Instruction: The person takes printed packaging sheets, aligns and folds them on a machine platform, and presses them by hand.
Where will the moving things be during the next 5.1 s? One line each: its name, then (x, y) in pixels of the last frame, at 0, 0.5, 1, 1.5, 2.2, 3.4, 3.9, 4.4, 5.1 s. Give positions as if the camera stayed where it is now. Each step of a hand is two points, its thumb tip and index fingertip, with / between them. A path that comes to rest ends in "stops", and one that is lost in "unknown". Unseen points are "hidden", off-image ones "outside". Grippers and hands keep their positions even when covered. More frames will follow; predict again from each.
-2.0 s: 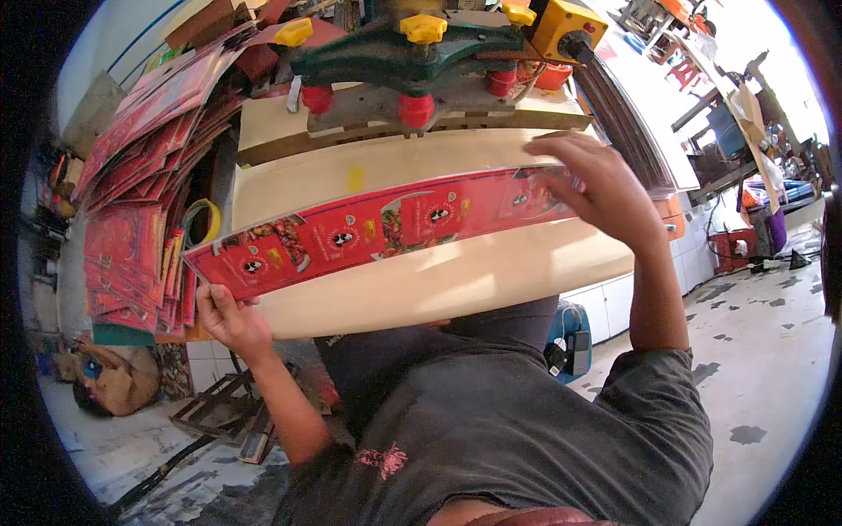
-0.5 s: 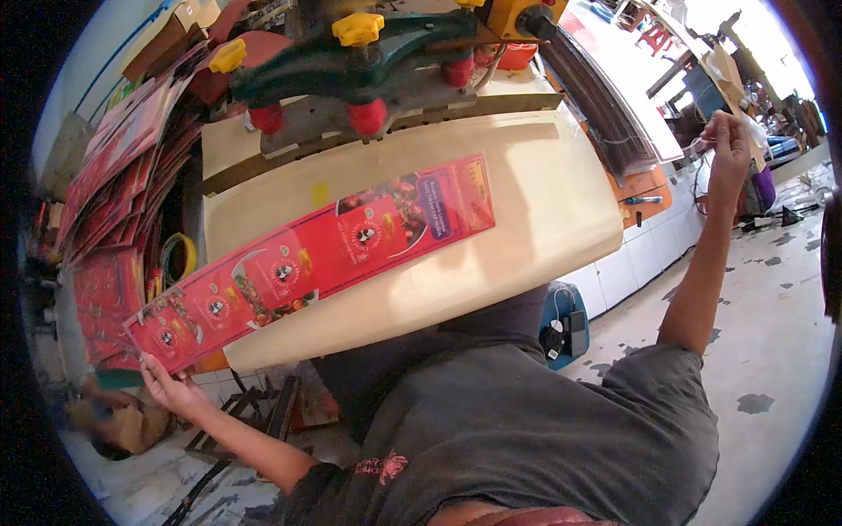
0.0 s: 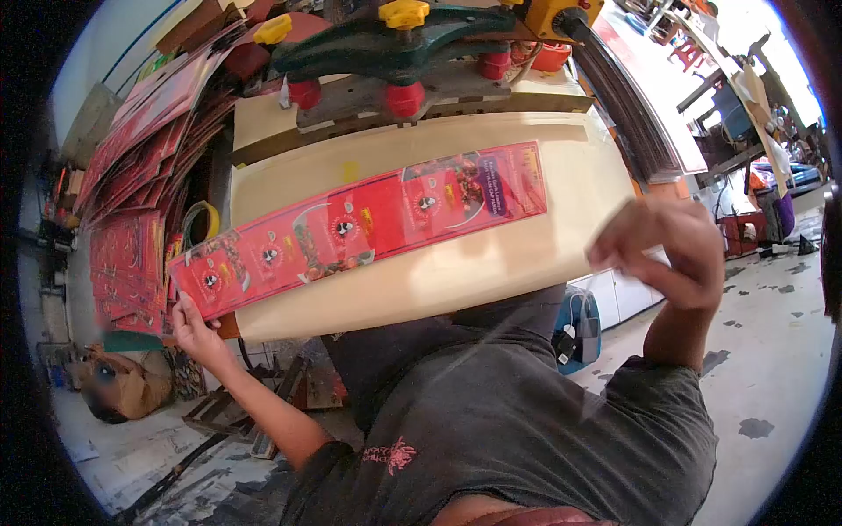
left hand: (181, 298)/(196, 301) (187, 292)/(199, 292) (188, 292)/(202, 293) (189, 289)/(202, 292) (193, 289)/(206, 292) stops
right hand: (624, 267)/(623, 266) (638, 450)/(554, 501) (606, 483)/(578, 487) (580, 464)/(389, 442) (684, 488)/outside (587, 496)/(566, 454) (666, 477)/(547, 509) (745, 408)/(648, 490) (743, 405)/(630, 503)

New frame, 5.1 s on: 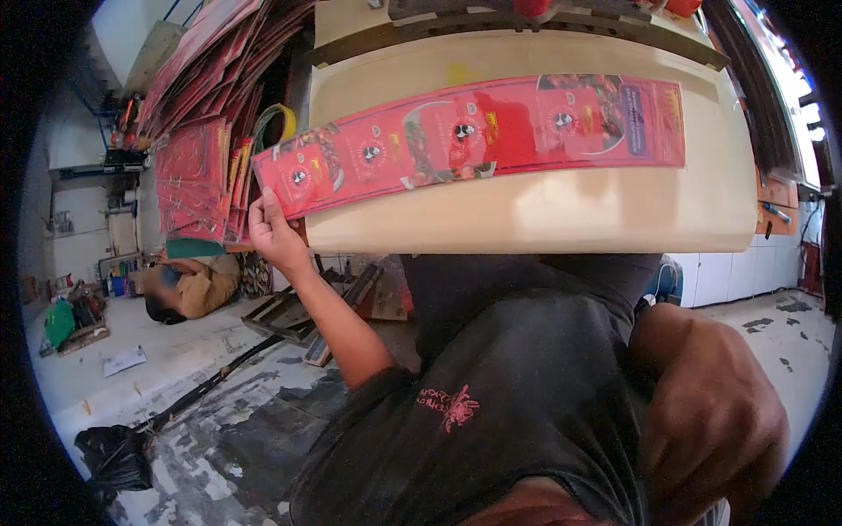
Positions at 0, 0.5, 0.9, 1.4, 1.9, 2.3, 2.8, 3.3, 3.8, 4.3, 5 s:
red printed packaging sheet: (468, 131) (495, 132) (503, 121) (492, 121) (529, 116) (523, 120) (403, 165) (337, 208) (114, 320) (167, 42) (162, 34)
left hand: (265, 192)/(278, 197) (265, 193)/(281, 198) (264, 190)/(278, 195) (264, 195)/(276, 196) (263, 196)/(276, 198) (259, 199)/(269, 189) (233, 240)/(232, 207) (230, 238)/(229, 210) (212, 227)/(209, 197) (138, 76)/(145, 78) (221, 33)/(195, 43)

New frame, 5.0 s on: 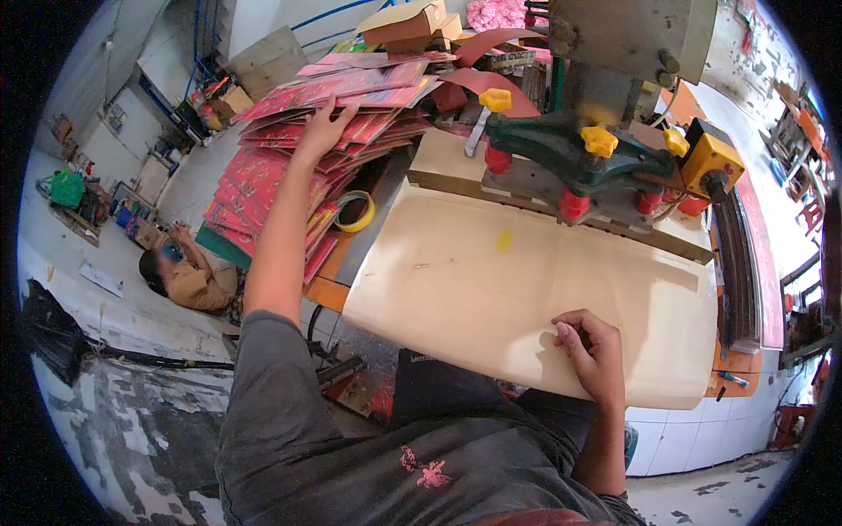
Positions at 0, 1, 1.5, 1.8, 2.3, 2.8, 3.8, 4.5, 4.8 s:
red printed packaging sheet: (763, 256) (763, 256) (763, 256) (763, 256) (764, 245) (773, 258) (790, 264) (572, 319) (537, 301)
left hand: (357, 108)/(329, 96) (353, 92)/(342, 87) (328, 125)/(335, 117) (303, 229)/(316, 223) (423, 290)/(424, 290) (440, 296)/(437, 300) (460, 310)/(459, 306) (386, 257)/(393, 251) (359, 237)/(367, 230)
right hand: (564, 327)/(560, 324) (563, 328)/(561, 326) (593, 339)/(581, 360) (760, 356)/(751, 348) (777, 335)/(769, 339) (785, 343)/(789, 330) (750, 433)/(752, 424) (731, 357)/(728, 340) (705, 333)/(705, 305)

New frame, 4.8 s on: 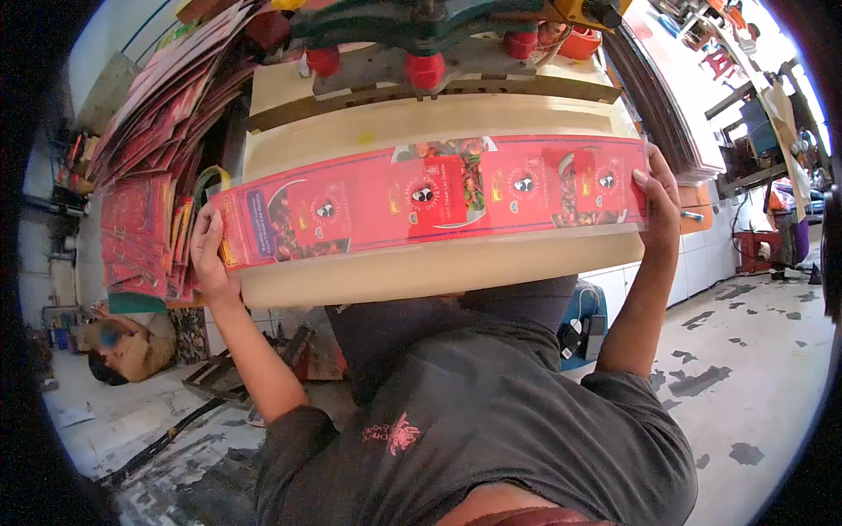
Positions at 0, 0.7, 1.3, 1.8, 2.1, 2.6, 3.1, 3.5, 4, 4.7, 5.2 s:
red printed packaging sheet: (428, 195) (449, 206) (448, 205) (461, 207) (462, 207) (449, 208) (437, 209) (417, 209) (411, 183) (406, 175) (404, 175)
left hand: (214, 217)/(221, 204) (218, 224)/(219, 207) (220, 219)/(223, 203) (219, 223)/(219, 209) (218, 219)/(223, 204) (223, 217)/(227, 202) (224, 217)/(228, 200) (220, 215)/(227, 202) (209, 221)/(225, 205) (212, 222)/(221, 229) (214, 224)/(222, 235)
right hand: (642, 173)/(630, 143) (632, 173)/(615, 142) (638, 172)/(625, 146) (646, 160)/(623, 159) (642, 160)/(621, 160) (639, 161)/(620, 159) (640, 159)/(621, 155) (637, 159)/(619, 155) (643, 158)/(626, 147) stops

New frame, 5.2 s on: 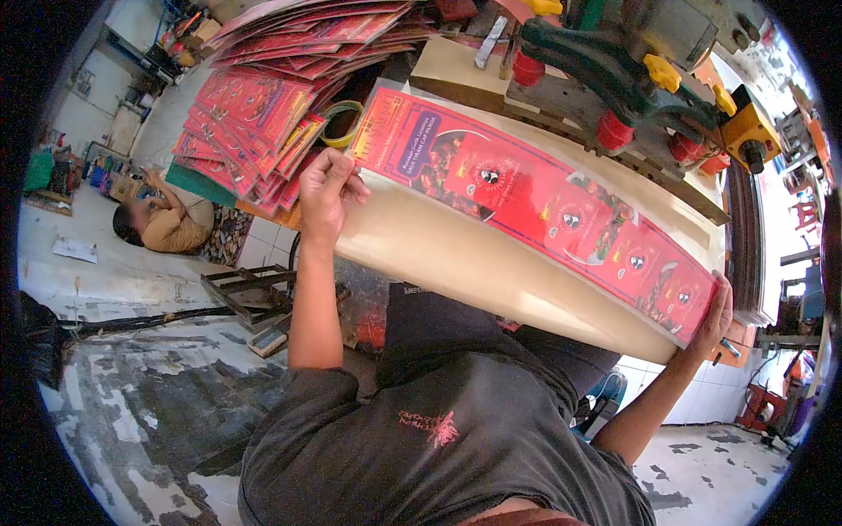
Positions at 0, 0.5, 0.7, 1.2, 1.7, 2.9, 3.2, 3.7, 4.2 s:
red printed packaging sheet: (546, 208) (543, 209) (554, 215) (557, 216) (553, 215) (580, 246) (580, 251) (582, 257) (582, 259)
left hand: (348, 157)/(347, 171) (327, 168)/(333, 177) (328, 161)/(334, 175) (338, 156)/(340, 176) (321, 166)/(324, 180) (340, 176)/(339, 195) (340, 188)/(342, 210) (340, 193)/(339, 215) (337, 203)/(340, 222)
right hand: (725, 286)/(713, 273) (722, 285)/(712, 272) (723, 285)/(712, 273) (723, 285)/(712, 273) (721, 282)/(709, 270) (705, 276)/(700, 259) (695, 307)/(702, 283) (690, 321)/(695, 307) (686, 328)/(692, 322)

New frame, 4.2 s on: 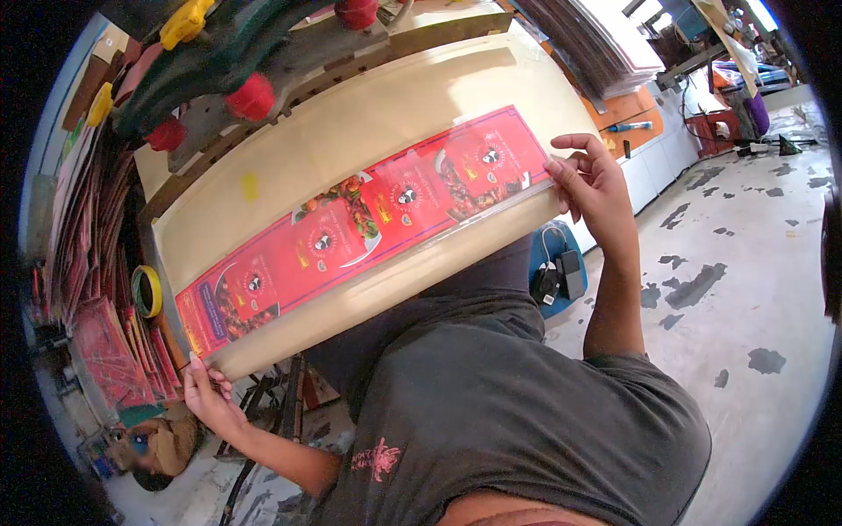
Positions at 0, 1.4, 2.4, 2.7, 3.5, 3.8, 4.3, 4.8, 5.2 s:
red printed packaging sheet: (358, 220) (310, 251) (329, 149) (330, 142) (334, 137) (333, 134) (330, 137) (328, 138) (307, 152)
left hand: (187, 360)/(203, 367) (180, 341)/(200, 348) (175, 280)/(166, 263) (173, 255)/(167, 242) stops
right hand: (550, 165)/(555, 150) (548, 166)/(545, 163) (499, 83)/(498, 64) (499, 72)/(490, 56) (505, 67)/(498, 54) (502, 69)/(497, 58) (501, 67)/(495, 56) stops

